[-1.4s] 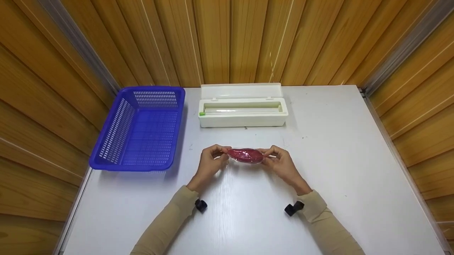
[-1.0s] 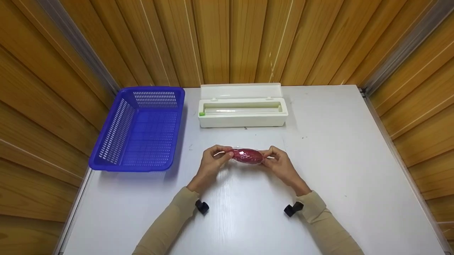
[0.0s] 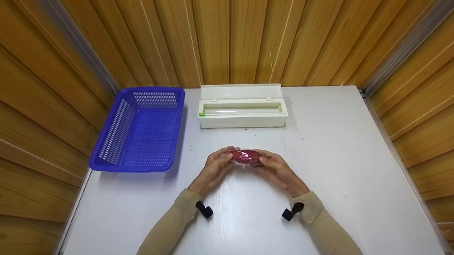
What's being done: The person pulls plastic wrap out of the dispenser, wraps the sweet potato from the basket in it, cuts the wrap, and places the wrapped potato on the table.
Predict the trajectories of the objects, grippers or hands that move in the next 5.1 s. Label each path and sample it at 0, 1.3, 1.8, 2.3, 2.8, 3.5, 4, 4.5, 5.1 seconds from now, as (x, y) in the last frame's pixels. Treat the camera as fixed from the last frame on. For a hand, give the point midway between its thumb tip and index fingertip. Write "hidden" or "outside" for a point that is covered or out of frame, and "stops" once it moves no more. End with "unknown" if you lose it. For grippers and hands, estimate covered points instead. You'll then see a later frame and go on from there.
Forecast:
plastic-wrapped purple sweet potato: (245, 157) (247, 150) (246, 150) (246, 151) (245, 148) (243, 145) stops
left hand: (237, 154) (238, 150) (240, 154) (240, 154) (239, 150) (236, 147) stops
right hand: (259, 157) (262, 151) (260, 151) (259, 152) (259, 151) (256, 147) stops

